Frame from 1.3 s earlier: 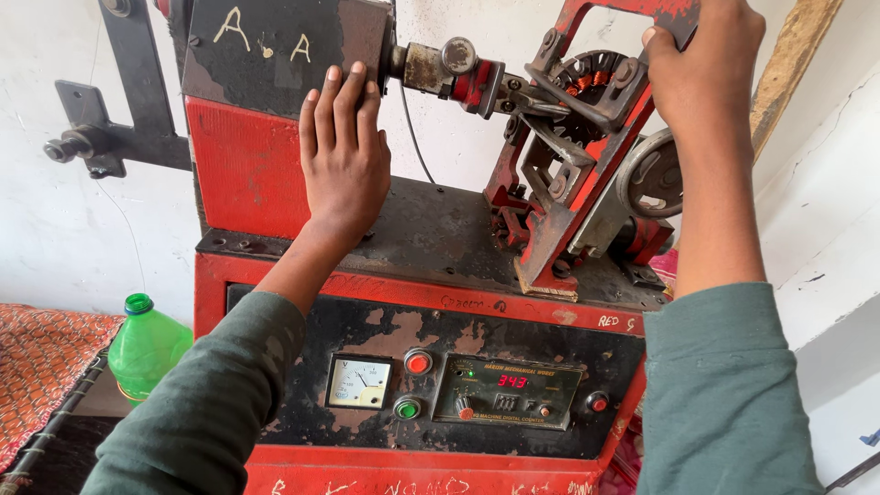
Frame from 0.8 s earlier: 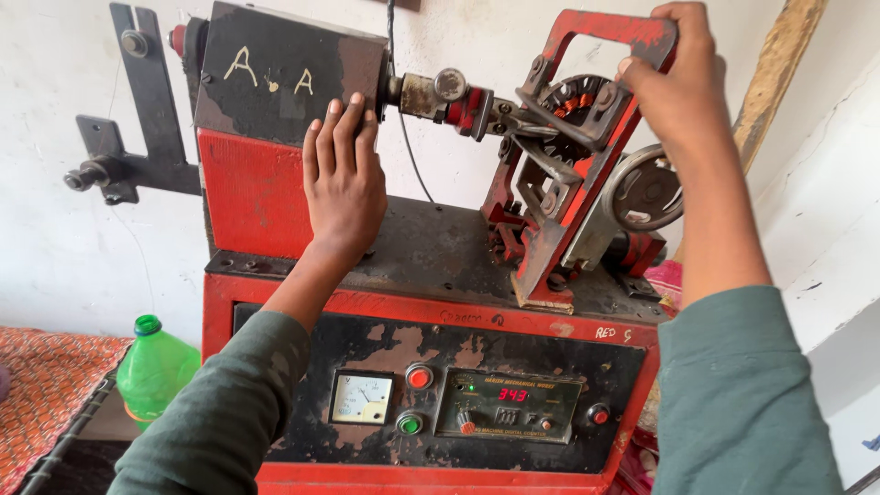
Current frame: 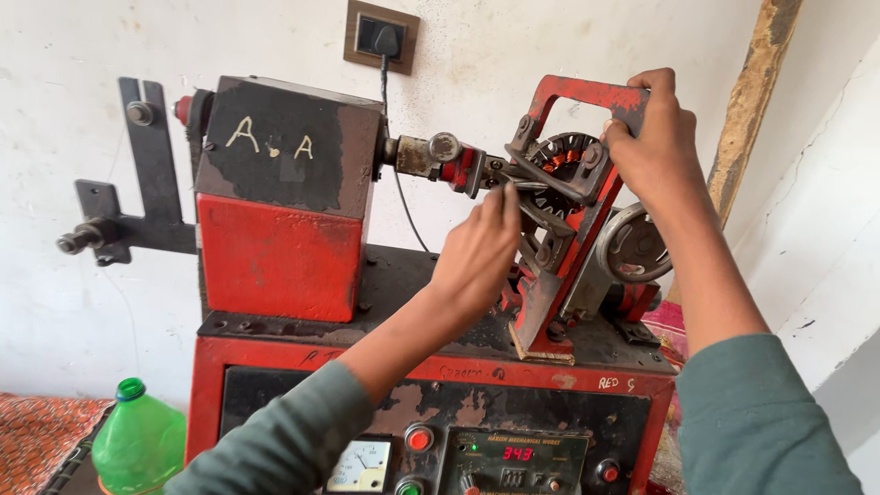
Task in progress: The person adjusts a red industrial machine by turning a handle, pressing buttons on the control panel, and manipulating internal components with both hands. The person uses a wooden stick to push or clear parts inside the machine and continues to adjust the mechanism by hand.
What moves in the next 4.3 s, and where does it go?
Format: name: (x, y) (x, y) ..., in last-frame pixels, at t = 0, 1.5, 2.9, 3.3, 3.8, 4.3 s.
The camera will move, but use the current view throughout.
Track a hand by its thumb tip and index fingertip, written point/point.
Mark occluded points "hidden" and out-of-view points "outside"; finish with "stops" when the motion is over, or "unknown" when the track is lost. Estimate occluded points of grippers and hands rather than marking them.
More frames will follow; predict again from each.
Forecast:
perforated metal winding arm with counterweight: (443, 151) (443, 151) (466, 78) (456, 84) stops
left hand: (480, 243)/(502, 184) (503, 240)/(509, 189) (458, 118)/(463, 153) (529, 285)/(512, 284) (531, 292)/(535, 294) (537, 275)/(531, 271)
right hand: (615, 124)/(636, 84) (611, 143)/(635, 101) (612, 177)/(636, 154) (612, 178)/(637, 153) (610, 177)/(634, 153) (607, 178)/(630, 155)

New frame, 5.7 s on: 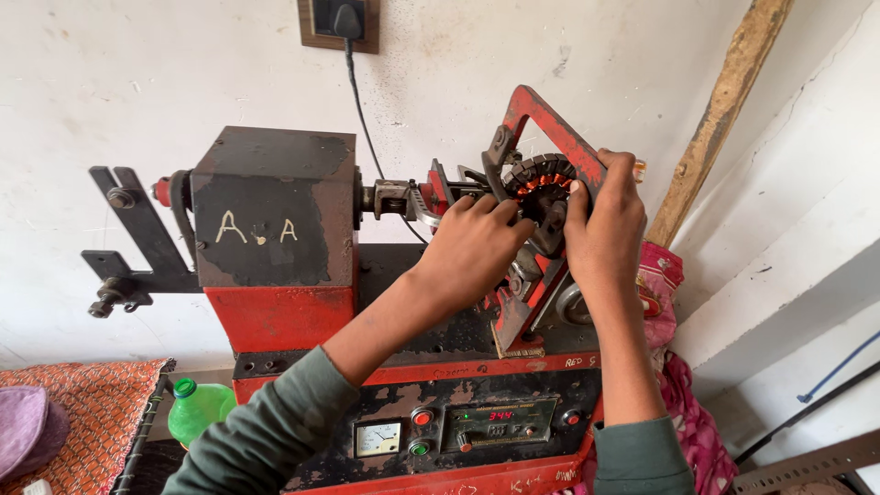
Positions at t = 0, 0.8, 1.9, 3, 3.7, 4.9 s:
left hand: (498, 247)/(518, 234) (501, 292)/(487, 293) (507, 243)/(518, 240) (459, 317)/(486, 293) (482, 313)/(480, 284) (484, 298)/(497, 262)

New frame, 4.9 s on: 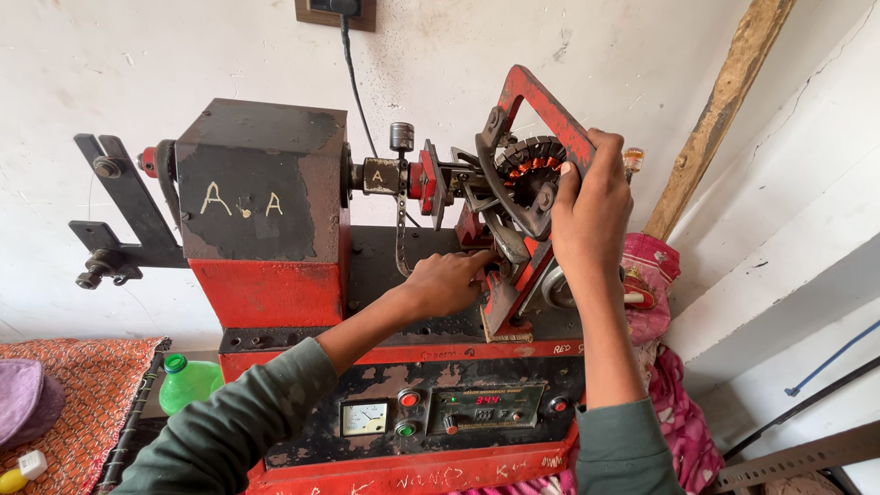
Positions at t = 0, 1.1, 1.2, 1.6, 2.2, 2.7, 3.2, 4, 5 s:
screwdriver-like lever with amber handle: (631, 165) (631, 165) (631, 165) (631, 165) (604, 158) (601, 174) (593, 188) (609, 188) (707, 255)
left hand: (476, 284)/(491, 248) (477, 291)/(475, 245) (493, 299)/(494, 256) (627, 377)/(635, 335) (637, 223)/(609, 192) (612, 199)/(584, 187) (588, 200)/(582, 214) (603, 198)/(594, 207) (659, 261)/(647, 262)
right hand: (571, 164)/(589, 138) (561, 170)/(583, 137) (565, 170)/(586, 139) (569, 178)/(591, 146) (590, 148)/(595, 143) (585, 182)/(613, 162) (584, 147)/(585, 160) (607, 158)/(622, 163) (685, 235)/(693, 247)

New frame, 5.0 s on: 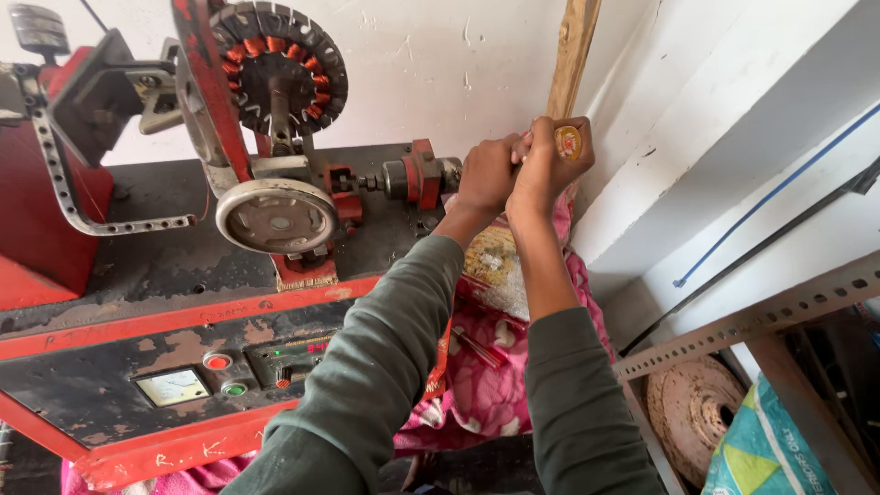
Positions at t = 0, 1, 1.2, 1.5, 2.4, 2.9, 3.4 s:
screwdriver-like lever with amber handle: (557, 144) (538, 178) (537, 177) (536, 179) (544, 188) (545, 190) (559, 194)
left hand: (530, 158)/(520, 160) (533, 184)/(525, 180) (539, 185)/(527, 182) (541, 186)/(527, 183) (538, 192)/(538, 185) stops
right hand: (539, 123)/(548, 136) (491, 163)/(536, 186) (487, 159)/(538, 177) (490, 160)/(542, 178) (499, 104)/(556, 140) (501, 137)/(555, 177) (528, 60)/(588, 86)

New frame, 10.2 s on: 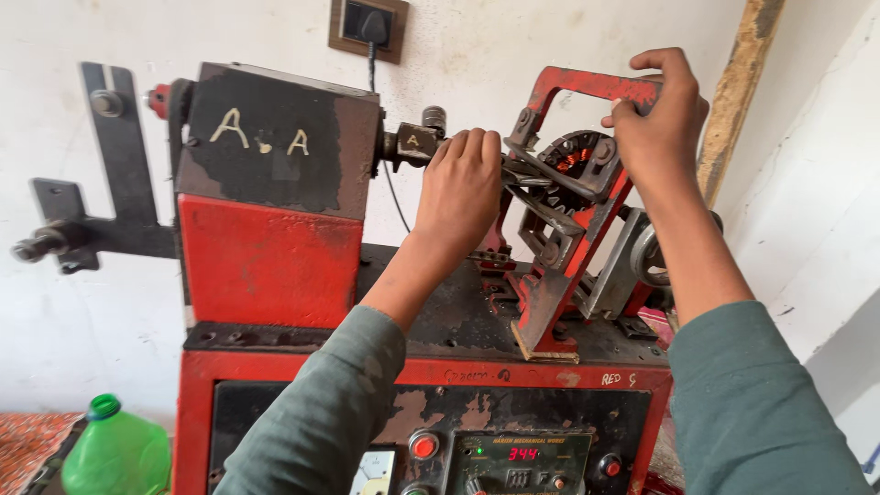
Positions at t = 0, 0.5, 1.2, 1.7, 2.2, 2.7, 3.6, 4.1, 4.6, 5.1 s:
copper-wound fan stator: (571, 169) (571, 169) (571, 169) (571, 169) (571, 169) (571, 169) (574, 185) (549, 208) (535, 230) (572, 223)
perforated metal winding arm with counterweight: (433, 146) (433, 148) (431, 202) stops
metal handwheel on sliding bracket: (655, 256) (655, 256) (655, 256) (655, 256) (675, 247) (672, 247) (692, 250) stops
left hand: (485, 169)/(488, 154) (482, 170)/(488, 150) (550, 254)/(541, 209) (638, 350)/(636, 316) (610, 299)/(579, 280) (612, 322)/(580, 274) (567, 339)/(573, 319) (508, 279)/(508, 272) (509, 278)/(507, 281) (509, 242)/(519, 263)
right hand: (625, 104)/(639, 71) (629, 102)/(650, 73) (616, 114)/(645, 82) (678, 255)/(665, 262) (663, 209)/(649, 206) (672, 213)/(665, 216) (613, 178)/(607, 148) (559, 215)/(537, 187) (565, 210)/(560, 177) (575, 213)/(578, 168)

